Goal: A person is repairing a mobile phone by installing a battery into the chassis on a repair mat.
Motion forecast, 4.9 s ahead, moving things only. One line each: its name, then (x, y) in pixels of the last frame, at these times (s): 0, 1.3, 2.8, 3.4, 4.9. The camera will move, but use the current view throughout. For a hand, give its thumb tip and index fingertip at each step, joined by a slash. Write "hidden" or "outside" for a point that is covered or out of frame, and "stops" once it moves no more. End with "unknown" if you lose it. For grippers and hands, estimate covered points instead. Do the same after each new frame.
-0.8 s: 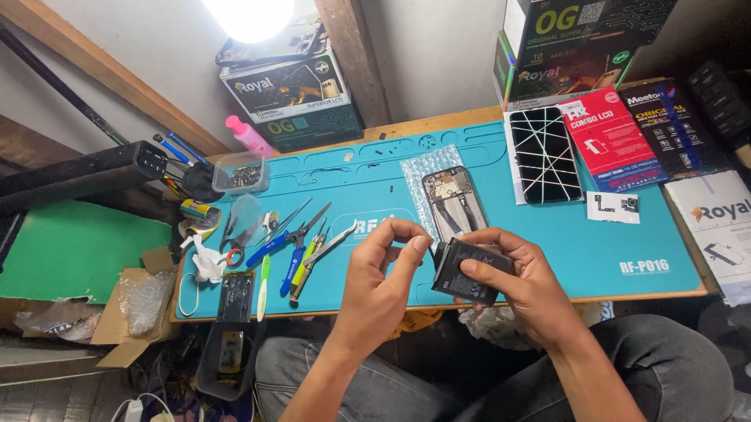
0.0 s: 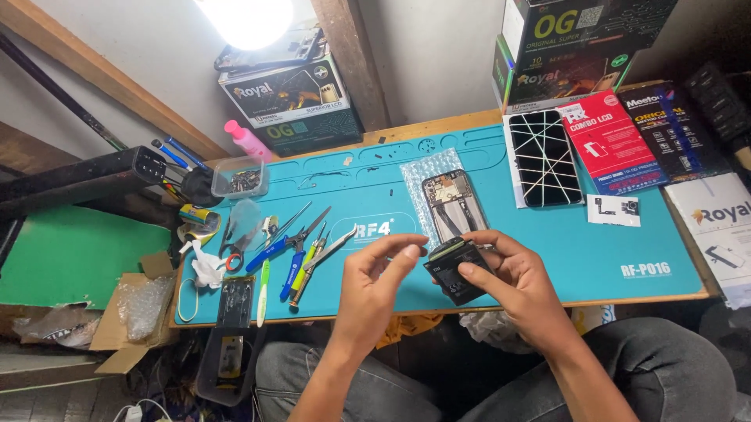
black phone battery: (461, 272) (460, 289) (469, 286) (466, 283) (370, 265)
left hand: (410, 246)/(429, 244) (419, 257)/(441, 260) (436, 264)/(445, 260) (441, 266)/(444, 258) (355, 263)/(360, 255)
right hand: (463, 267)/(458, 245) (460, 281)/(450, 253) (458, 280)/(451, 251) (454, 277)/(446, 250) (432, 236)/(475, 213)

